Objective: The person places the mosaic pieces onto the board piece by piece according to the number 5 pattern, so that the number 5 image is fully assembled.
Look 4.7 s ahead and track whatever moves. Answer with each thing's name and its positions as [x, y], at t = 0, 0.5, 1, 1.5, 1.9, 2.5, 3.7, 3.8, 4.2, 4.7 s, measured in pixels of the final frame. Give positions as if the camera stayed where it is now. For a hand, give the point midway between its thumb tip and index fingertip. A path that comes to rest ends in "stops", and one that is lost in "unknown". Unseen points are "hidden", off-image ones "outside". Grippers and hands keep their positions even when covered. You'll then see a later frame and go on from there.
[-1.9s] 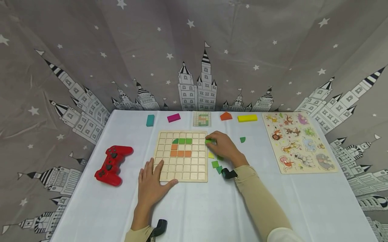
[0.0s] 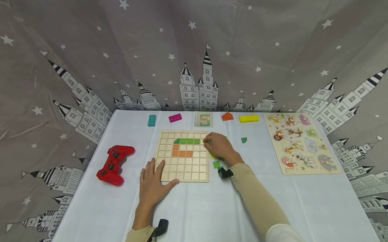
yellow quarter-circle tile: [212, 156] [212, 156] [212, 155] [214, 154] [214, 152] [199, 153] [195, 155] stops
right hand: [196, 143] [206, 151] [205, 154] [204, 154] [205, 152] [191, 153] [188, 155] [189, 155] [211, 156] [213, 157]

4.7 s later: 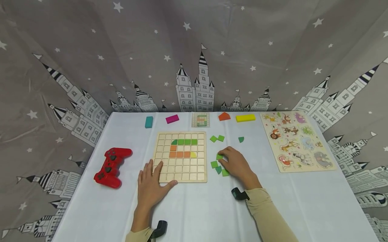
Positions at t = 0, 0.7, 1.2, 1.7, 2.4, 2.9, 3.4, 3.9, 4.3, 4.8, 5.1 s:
light green square tile: [219, 157] [197, 161] [193, 162] stops
light green square tile: [225, 173] [225, 173] [225, 173] [225, 173] [225, 173] [225, 172] [221, 169] [198, 170] [193, 170] stops
right hand: [211, 157] [189, 162] [184, 163] [185, 163] [209, 165] [216, 173] [212, 170] [189, 170] stops

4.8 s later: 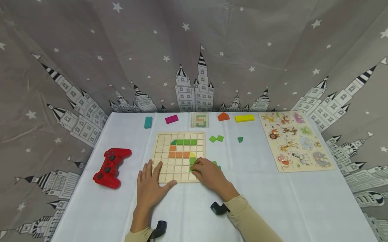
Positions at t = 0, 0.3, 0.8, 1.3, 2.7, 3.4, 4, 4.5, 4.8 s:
dark green quarter-circle tile: [219, 168] [219, 168] [219, 168] [222, 164] [223, 163] [221, 164] [195, 177] [191, 177] [191, 177]
light green square tile: [215, 163] [215, 163] [214, 165] [219, 158] [226, 151] stops
right hand: [184, 170] [186, 171] [206, 165] [213, 158] [215, 161] [211, 163] [185, 176] [183, 178] [183, 178]

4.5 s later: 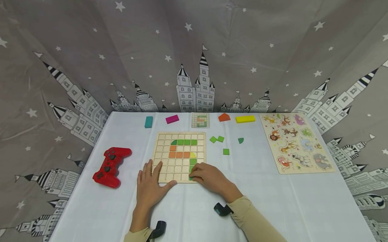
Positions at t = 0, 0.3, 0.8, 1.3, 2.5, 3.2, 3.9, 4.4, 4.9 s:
light green square tile: [226, 151] [226, 151] [226, 151] [226, 151] [227, 153] [195, 170] [185, 178] stops
right hand: [183, 178] [183, 179] [187, 178] [185, 178] [217, 152] [187, 169] [176, 178] [176, 178] [180, 178]

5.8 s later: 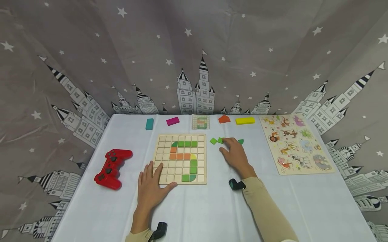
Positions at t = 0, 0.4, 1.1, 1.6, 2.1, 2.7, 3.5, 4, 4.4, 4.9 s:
light green square tile: [221, 141] [221, 140] [216, 145] [185, 172] [179, 179] stops
dark green quarter-circle tile: [241, 141] [241, 141] [241, 141] [241, 141] [241, 141] [241, 141] [238, 144] [236, 145] [233, 147] [233, 148]
right hand: [214, 143] [213, 140] [209, 144] [177, 171] [169, 179] [169, 179] [227, 144] [229, 144] [226, 147] [224, 148]

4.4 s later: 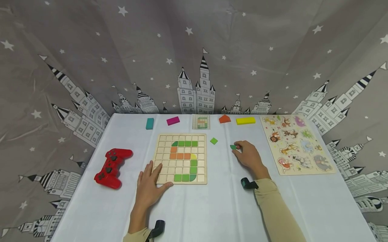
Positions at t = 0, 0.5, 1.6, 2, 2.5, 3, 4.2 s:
dark green quarter-circle tile: [233, 147] [233, 148] [182, 172] [170, 177] stops
right hand: [227, 147] [225, 147] [173, 173] [162, 177] [161, 177] [163, 178] [206, 139]

